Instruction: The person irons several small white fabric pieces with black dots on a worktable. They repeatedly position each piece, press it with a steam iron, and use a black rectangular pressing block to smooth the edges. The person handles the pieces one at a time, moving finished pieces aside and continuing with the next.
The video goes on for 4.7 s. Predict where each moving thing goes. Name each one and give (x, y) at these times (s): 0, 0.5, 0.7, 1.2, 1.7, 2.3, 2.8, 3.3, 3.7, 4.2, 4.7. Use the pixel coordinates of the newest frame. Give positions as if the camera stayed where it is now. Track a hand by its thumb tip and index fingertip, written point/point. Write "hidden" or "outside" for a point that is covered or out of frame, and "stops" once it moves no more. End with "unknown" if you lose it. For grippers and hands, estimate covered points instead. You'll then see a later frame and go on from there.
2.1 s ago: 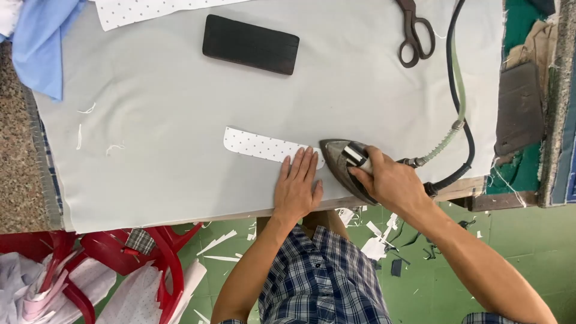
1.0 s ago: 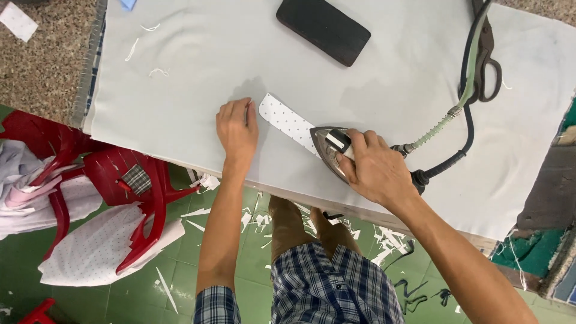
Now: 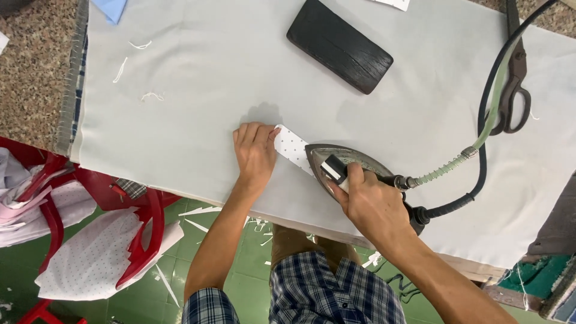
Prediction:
steam iron: (360, 184) (340, 164) (325, 156) (317, 151) (308, 155) (306, 158) (353, 195) (415, 228) (477, 213) (458, 194) (439, 158)
black rectangular pressing block: (340, 46) (340, 46) (340, 46) (344, 46) (165, 118) (196, 125) (252, 123) (303, 159) (343, 188) (255, 124) (319, 165)
small white dotted fabric piece: (301, 155) (288, 147) stops
left hand: (276, 127)/(274, 133) (275, 122)/(246, 102) (270, 119)/(238, 92) (344, 82)/(376, 59) (191, 120)/(167, 93) (221, 139)/(200, 103) (253, 145)/(286, 122) (304, 172)/(335, 161) (330, 198)/(364, 188) (253, 145)/(279, 117) (293, 174)/(336, 168)
right hand: (332, 186)/(354, 173) (312, 167)/(338, 155) (299, 159)/(325, 147) (277, 153)/(309, 147) (277, 159)/(299, 137) (274, 158)/(296, 149) (320, 193)/(341, 187) (382, 220)/(406, 211) (462, 250)/(487, 228) (442, 179)/(471, 171) (433, 140)/(461, 140)

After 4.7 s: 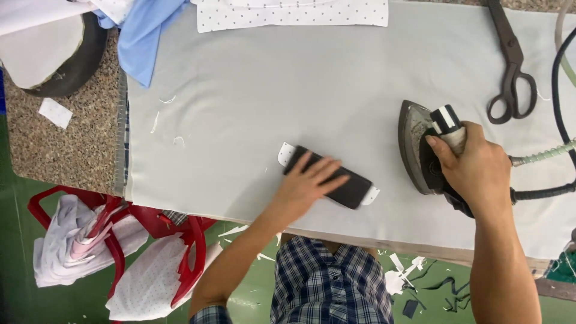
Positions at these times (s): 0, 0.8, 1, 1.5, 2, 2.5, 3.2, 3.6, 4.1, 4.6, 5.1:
steam iron: (443, 155) (440, 151) (439, 152) (442, 152) (441, 163) (448, 144) (461, 130) (474, 159) (434, 96) (437, 91) (437, 91)
black rectangular pressing block: (328, 177) (189, 101) (189, 101) (189, 101) (189, 101) (189, 101) (189, 101) (189, 101) (182, 88) (245, 171) (245, 169)
small white dotted fabric piece: (288, 156) (329, 175) (326, 174) (285, 166) (356, 165) (356, 141) (368, 164) (328, 169) (314, 171) (314, 171) (315, 178)
left hand: (308, 187)/(346, 177) (306, 179)/(293, 152) (286, 159)/(258, 148) (254, 167)/(248, 162) (394, 202)/(393, 182) (391, 170)/(379, 137) (378, 184)/(373, 154) (312, 190)/(294, 161) (216, 95)/(187, 59) (271, 177)/(258, 150) (355, 190)/(342, 185)
right hand: (433, 139)/(463, 134) (428, 150)/(460, 128) (427, 148)/(458, 128) (427, 142)/(455, 128) (436, 145)/(456, 142) (444, 123)/(456, 127) (444, 117)/(466, 106) (460, 154)/(484, 137) (383, 103)/(401, 68) (405, 126)/(434, 88) (373, 175)/(370, 163)

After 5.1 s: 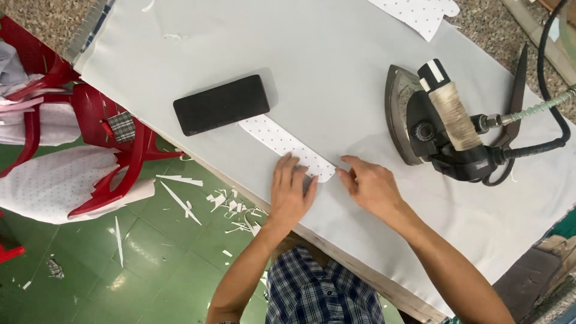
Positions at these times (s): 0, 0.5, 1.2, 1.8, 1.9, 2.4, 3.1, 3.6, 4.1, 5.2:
steam iron: (436, 124) (436, 124) (436, 124) (436, 124) (436, 124) (436, 124) (436, 124) (432, 128) (384, 201) (355, 170)
left hand: (317, 178)/(307, 168) (318, 175)/(307, 167) (318, 176)/(308, 167) (319, 173)/(312, 163) (319, 173)/(313, 162) (318, 173)/(322, 160) (325, 182)/(325, 162) (325, 181)/(327, 162) (322, 182)/(329, 162) (290, 162)/(281, 131)
right hand: (340, 173)/(342, 161) (327, 174)/(325, 158) (318, 172)/(317, 160) (333, 167)/(334, 165) (335, 167)/(335, 166) (335, 164)/(336, 164) (407, 152)/(460, 119) (429, 103)/(433, 92) (364, 206)/(379, 184) (327, 175)/(347, 157)

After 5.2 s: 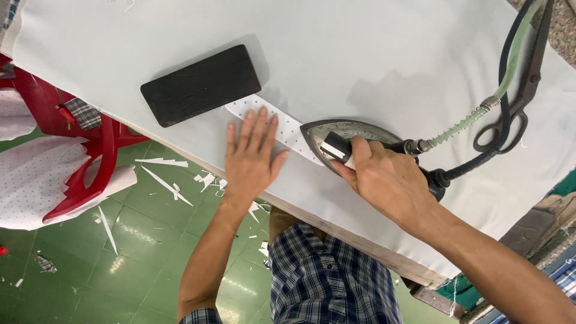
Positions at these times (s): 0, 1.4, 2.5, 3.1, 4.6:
steam iron: (367, 157) (434, 188) (429, 186) (433, 186) (429, 193)
black rectangular pressing block: (201, 86) (328, 147) (323, 29) stops
small white dotted fabric piece: (281, 128) (271, 119) (285, 128) (288, 128) (346, 220)
left hand: (290, 151)/(277, 115) (332, 168)/(352, 149) (337, 187)/(332, 150) (333, 197)/(332, 172) (363, 213)/(363, 208)
right hand: (337, 166)/(358, 143) (425, 212)/(456, 183) (428, 189)/(462, 159) (425, 185)/(469, 160) (362, 249)/(360, 241)

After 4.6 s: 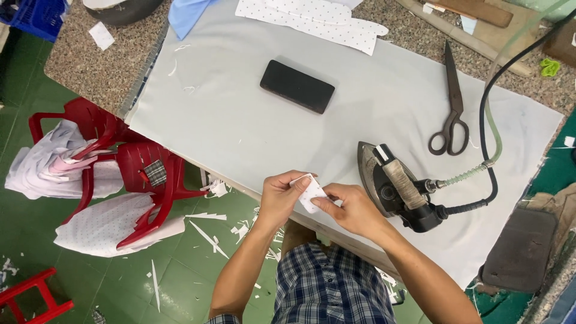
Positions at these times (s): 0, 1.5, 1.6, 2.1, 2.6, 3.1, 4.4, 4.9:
steam iron: (396, 186) (396, 186) (396, 186) (396, 186) (389, 186) (374, 202) (344, 188) (343, 190)
small white dotted fabric piece: (311, 193) (210, 100) stops
small white dotted fabric piece: (311, 9) (298, 1) (301, 4) (293, 158) (303, 162) (301, 160) (284, 165) (287, 167)
left hand: (312, 177)/(315, 176) (206, 113)/(202, 89) (204, 112)/(199, 88) (203, 113)/(202, 92) (186, 130)/(184, 114) (325, 201)/(335, 166) (308, 191)/(312, 182) (303, 161)/(299, 158)
right hand: (314, 201)/(314, 198) (267, 12)/outside (273, 2)/outside (265, 134)/(271, 124) (379, 178)/(399, 162) (361, 196)/(381, 183) (323, 179)/(341, 172) (320, 193)/(340, 187)

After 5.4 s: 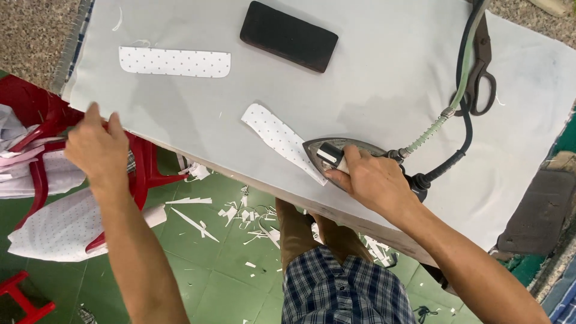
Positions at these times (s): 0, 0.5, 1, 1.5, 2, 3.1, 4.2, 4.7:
steam iron: (360, 169) (357, 171) (359, 174) (356, 172) (346, 147) (328, 135) (312, 119) (316, 120)
left hand: (114, 115)/(96, 104) (257, 146)/(257, 137) (296, 151)/(293, 137) (307, 173)/(302, 139) (303, 181)/(301, 147) (287, 145)/(274, 111) (279, 147)/(268, 120) (271, 141)/(260, 110)
right hand: (328, 173)/(353, 164) (377, 196)/(359, 186) (334, 269)/(337, 275) (337, 178)/(345, 150) (321, 144)/(342, 131) (305, 141)/(324, 132) (285, 122)/(308, 120) (286, 122)/(307, 119)

